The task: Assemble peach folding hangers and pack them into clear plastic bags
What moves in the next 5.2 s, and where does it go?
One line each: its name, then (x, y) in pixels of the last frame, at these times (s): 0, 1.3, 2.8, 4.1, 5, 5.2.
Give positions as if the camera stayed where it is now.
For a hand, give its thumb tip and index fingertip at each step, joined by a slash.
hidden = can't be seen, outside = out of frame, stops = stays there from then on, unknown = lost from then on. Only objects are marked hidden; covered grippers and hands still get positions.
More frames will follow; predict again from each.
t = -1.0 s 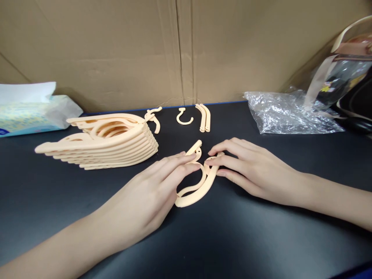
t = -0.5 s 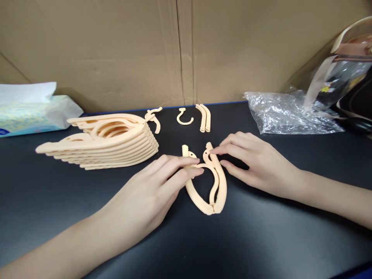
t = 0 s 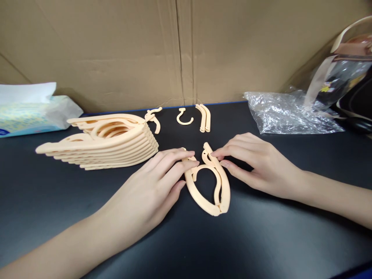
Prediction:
peach folded hanger: (207, 181) (197, 188) (145, 130) (91, 125) (94, 129) (95, 129)
left hand: (181, 180)/(198, 167) (200, 215)/(200, 167) (138, 158)/(125, 74) (75, 140)/(84, 95) (73, 148)/(83, 100) (72, 148)/(81, 100)
right hand: (221, 162)/(212, 159) (219, 213)/(201, 173) (225, 160)/(218, 156) (221, 165)/(216, 166) (221, 166)/(217, 170) (221, 166)/(217, 170)

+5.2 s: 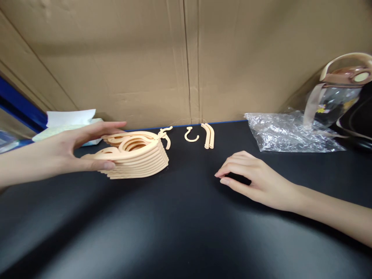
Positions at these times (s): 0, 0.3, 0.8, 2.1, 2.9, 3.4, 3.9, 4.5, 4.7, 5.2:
long peach hanger arm: (208, 133) (208, 133) (208, 133) (208, 133) (208, 133) (209, 133) (220, 145) (213, 180) (211, 193) (213, 206)
long peach hanger arm: (212, 133) (212, 133) (212, 133) (212, 133) (212, 133) (211, 130) (221, 141) (210, 173) (210, 185) (212, 197)
left hand: (114, 161)/(119, 125) (114, 161)/(119, 125) (115, 160)/(120, 126) (192, 221)/(206, 191) (189, 223)/(199, 190) (188, 222)/(199, 191) (191, 218)/(203, 190) (186, 198)/(199, 176) (186, 201)/(201, 188) (188, 215)/(198, 208)
right hand: (221, 179)/(218, 182) (221, 179)/(218, 183) (221, 180)/(218, 183) (219, 178)/(216, 181) (210, 156)/(211, 144) (210, 137)/(213, 137) (224, 149)/(228, 149) (219, 182)/(222, 183) (219, 194)/(223, 196) (221, 218)/(224, 203)

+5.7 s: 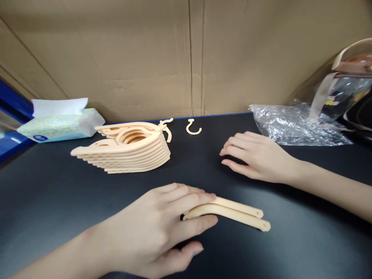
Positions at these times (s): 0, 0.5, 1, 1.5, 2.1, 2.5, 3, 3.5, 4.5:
long peach hanger arm: (227, 212) (215, 196) (220, 206) (221, 216) stops
long peach hanger arm: (225, 203) (213, 187) (216, 197) (217, 207) stops
peach hanger hook: (189, 129) (187, 130) (186, 159) (187, 179) stops
small peach hanger clip: (168, 132) (168, 132) (168, 132) (168, 132) (170, 133) (200, 134) (236, 161) (221, 127) (229, 164)
small peach hanger clip: (167, 122) (167, 122) (167, 122) (167, 122) (165, 122) (192, 127) (205, 134) (205, 134) (217, 157)
left hand: (201, 233)/(218, 220) (195, 217)/(208, 205) (198, 223)/(214, 209) (200, 236)/(217, 221) (197, 240)/(214, 225) (195, 242)/(210, 227) (195, 241)/(212, 228) (196, 239)/(214, 227) (196, 239)/(211, 226)
right hand: (223, 161)/(224, 158) (199, 147)/(193, 134) (202, 170)/(195, 172) (190, 159)/(185, 161) (170, 127)/(162, 129) (199, 131)/(199, 132) (229, 159)/(231, 163) (217, 127)/(219, 126) (216, 160)/(227, 163)

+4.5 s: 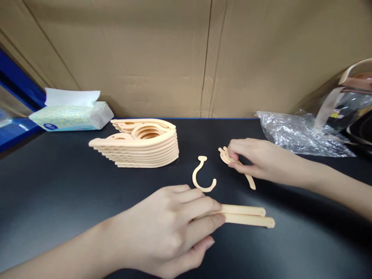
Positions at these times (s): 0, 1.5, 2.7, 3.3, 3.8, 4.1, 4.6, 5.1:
peach hanger hook: (195, 177) (195, 177) (197, 176) (201, 179) (205, 182) (206, 185) (208, 188) (211, 183)
small peach hanger clip: (240, 166) (249, 163) (237, 158) stops
small peach hanger clip: (231, 158) (246, 159) (241, 155) stops
left hand: (215, 233)/(228, 223) (225, 222)/(235, 209) (209, 185)/(203, 191) (209, 188)/(208, 195) (210, 189)/(211, 199) (211, 192)/(212, 203) (213, 191)/(211, 201) (207, 181)/(209, 186)
right hand: (229, 161)/(240, 164) (252, 166)/(248, 169) (247, 173)/(242, 176) (246, 178)/(234, 176) (240, 188)/(222, 186) (241, 186)/(221, 184) (244, 185)/(229, 184) (249, 181)/(238, 183)

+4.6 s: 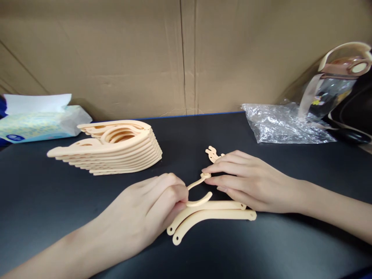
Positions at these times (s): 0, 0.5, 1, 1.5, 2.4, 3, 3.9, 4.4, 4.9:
long peach hanger arm: (212, 215) (212, 215) (212, 215) (212, 215) (212, 215) (212, 215) (212, 215) (210, 212) (217, 232)
long peach hanger arm: (206, 205) (206, 205) (206, 205) (206, 205) (206, 205) (206, 205) (206, 205) (204, 203) (216, 219)
peach hanger hook: (190, 189) (193, 184) (200, 184) (209, 179) (211, 177) (214, 174) (215, 175) (219, 166) (220, 167)
left hand: (181, 198)/(182, 208) (177, 186)/(182, 191) (176, 189)/(189, 177) (176, 192)/(202, 182) (180, 195)/(194, 189) (182, 201)/(196, 185) (187, 208)/(198, 184) (192, 233)/(190, 212) (180, 209)/(197, 209)
right hand: (219, 186)/(206, 184) (223, 181)/(214, 183) (225, 179)/(222, 187) (230, 177)/(220, 182) (222, 199)/(210, 196) (219, 226)/(206, 185) (217, 230)/(213, 187) (217, 221)/(218, 178) (219, 223)/(218, 180)

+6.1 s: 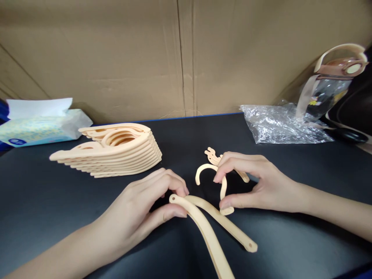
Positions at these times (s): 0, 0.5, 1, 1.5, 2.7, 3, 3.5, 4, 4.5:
long peach hanger arm: (209, 235) (169, 231) (162, 200) (165, 208) (131, 184) (178, 217) (181, 219) (179, 220) (180, 209)
peach hanger hook: (221, 174) (224, 158) (226, 155) (228, 157) stops
left hand: (186, 205)/(182, 204) (180, 173)/(181, 181) (184, 192)/(186, 196) (175, 201)/(179, 202) (172, 214)/(166, 232) (169, 211)/(180, 226) (173, 209)/(187, 213) (172, 213)/(166, 229) (177, 211)/(174, 218)
right hand: (216, 209)/(217, 187) (220, 169)/(221, 169) (219, 167)/(210, 164) (222, 167)/(211, 170) (220, 173)/(221, 173) (220, 175)/(217, 175) (219, 175)/(216, 176) stops

